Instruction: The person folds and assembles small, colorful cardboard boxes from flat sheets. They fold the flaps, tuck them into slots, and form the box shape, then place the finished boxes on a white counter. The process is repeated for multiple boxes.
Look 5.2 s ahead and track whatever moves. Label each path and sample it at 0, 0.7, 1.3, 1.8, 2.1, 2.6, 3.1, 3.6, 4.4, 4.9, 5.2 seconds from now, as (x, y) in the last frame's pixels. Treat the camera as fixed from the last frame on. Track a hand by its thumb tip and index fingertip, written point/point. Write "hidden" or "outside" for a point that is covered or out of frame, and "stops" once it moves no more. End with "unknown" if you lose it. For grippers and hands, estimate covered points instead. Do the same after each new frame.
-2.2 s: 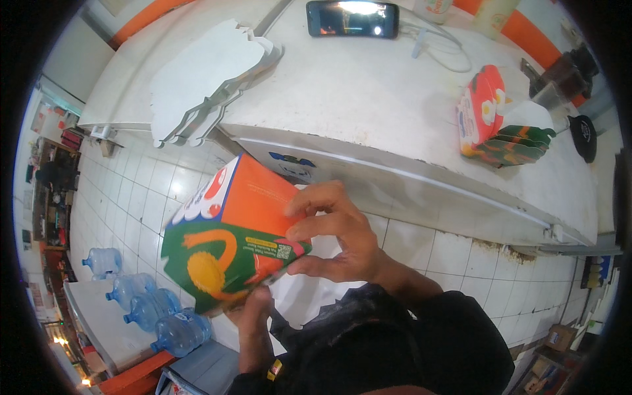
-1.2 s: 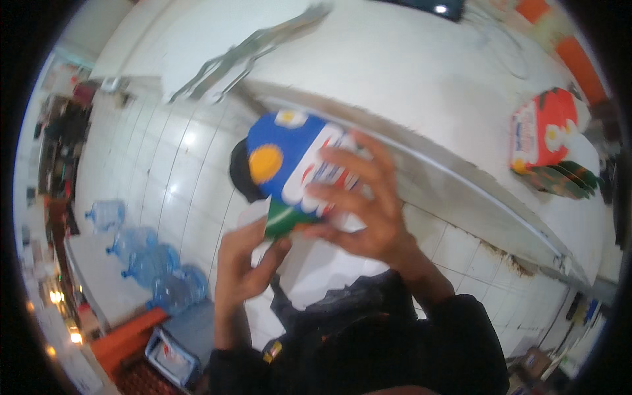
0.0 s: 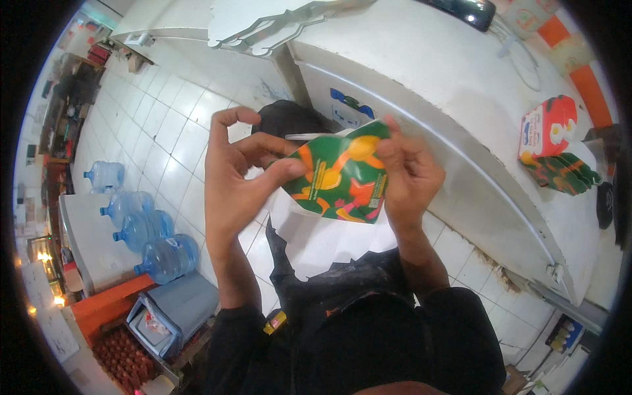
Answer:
colorful folded cardboard box: (338, 174) (312, 157) (303, 170) (321, 187) (329, 184) (371, 171) (363, 207) (372, 205) (374, 218) (350, 138) (377, 136)
left hand: (313, 174)/(286, 132) (322, 177)/(322, 169) (319, 198)/(311, 174) (334, 206)/(320, 194) (341, 225)/(327, 214) (344, 225)/(261, 115) (280, 140)/(322, 119) (337, 135)/(338, 119) (353, 154)/(348, 123) (358, 197)/(352, 152) (377, 206)/(352, 127)
right hand: (374, 147)/(373, 148) (337, 184)/(342, 151) (336, 198)/(332, 174) (357, 188)/(331, 154) (349, 210)/(332, 152) (399, 184)/(392, 109) (426, 132)/(381, 146) (434, 156)/(386, 128) (443, 201)/(408, 102) (422, 259)/(508, 112) (427, 239)/(517, 140)

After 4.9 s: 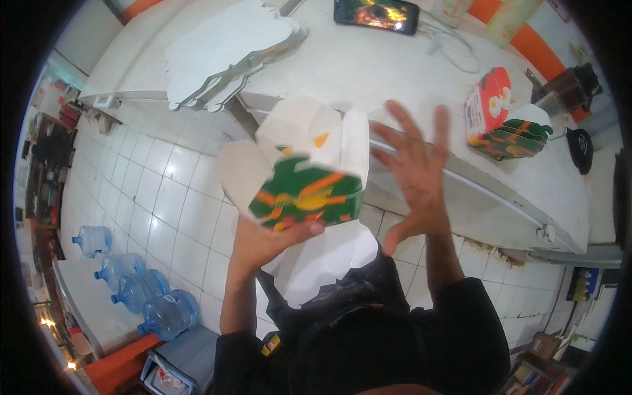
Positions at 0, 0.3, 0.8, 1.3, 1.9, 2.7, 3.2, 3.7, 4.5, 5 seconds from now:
colorful folded cardboard box: (301, 170) (325, 162) (610, 142) (554, 116) (544, 110) (527, 117) (528, 114) (529, 123) (519, 122) (521, 123)
stack of nested colorful boxes: (502, 118) (502, 118) (502, 118) (509, 125) (523, 131) (514, 133) (511, 132) stops
left hand: (318, 219)/(306, 182) (337, 224)/(303, 160) (409, 226)/(372, 91) (500, 163)/(480, 74) (501, 169)/(489, 85) (496, 165)/(483, 83) (499, 165)/(485, 85) (499, 167)/(485, 89) (490, 165)/(481, 89) (498, 169)/(486, 90)
right hand: (389, 260)/(438, 105) (388, 241)/(439, 128) (582, 148)/(592, 142) (563, 148)/(561, 140) (580, 97)/(572, 101) (521, 146)/(511, 116) (524, 122)/(517, 117) (524, 148)/(516, 151) (520, 154)/(500, 109) (520, 148)/(512, 119)

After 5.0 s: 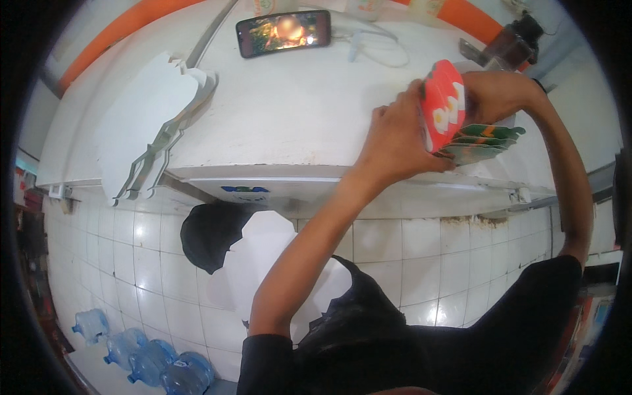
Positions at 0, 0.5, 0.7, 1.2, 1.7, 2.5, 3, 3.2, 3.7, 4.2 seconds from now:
colorful folded cardboard box: (466, 109) (467, 105) (481, 109) (478, 115) (476, 112) (481, 108) (477, 94) (475, 97) (480, 104) (481, 107)
stack of nested colorful boxes: (454, 125) (457, 123) (466, 125) (461, 132) (459, 128) (469, 121) (464, 110) (464, 111) (467, 119) (466, 122)
left hand: (452, 168)/(420, 84) (450, 165)/(415, 81) (457, 166)/(420, 80) (446, 165)/(416, 86) (441, 162)/(418, 82) (453, 139)/(457, 66) (465, 141)/(465, 65) (464, 146)/(471, 76) (457, 142)/(461, 66) (460, 145)/(460, 66)
right hand: (472, 137)/(455, 105) (479, 104)/(458, 81) (548, 104)/(538, 62) (465, 175)/(471, 148) (455, 188)/(459, 153) (460, 164)/(470, 140) (525, 153)/(519, 73) (519, 121)/(507, 79) (513, 147)/(518, 120) (504, 146)/(515, 118)

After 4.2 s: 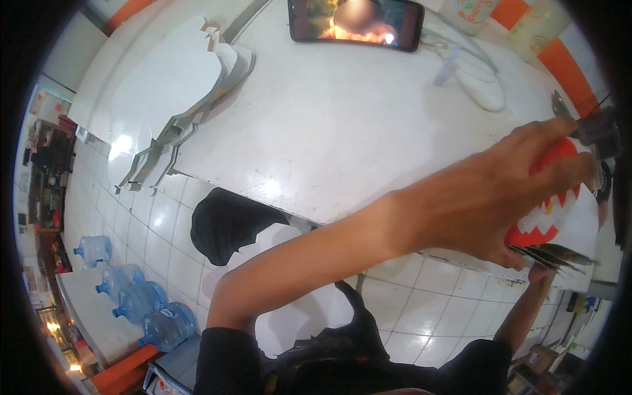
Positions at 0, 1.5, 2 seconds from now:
left hand: (524, 264)/(582, 184) (514, 252)/(573, 166) (503, 255)/(551, 108)
right hand: (561, 254)/(583, 221) (574, 216)/(585, 202) unknown

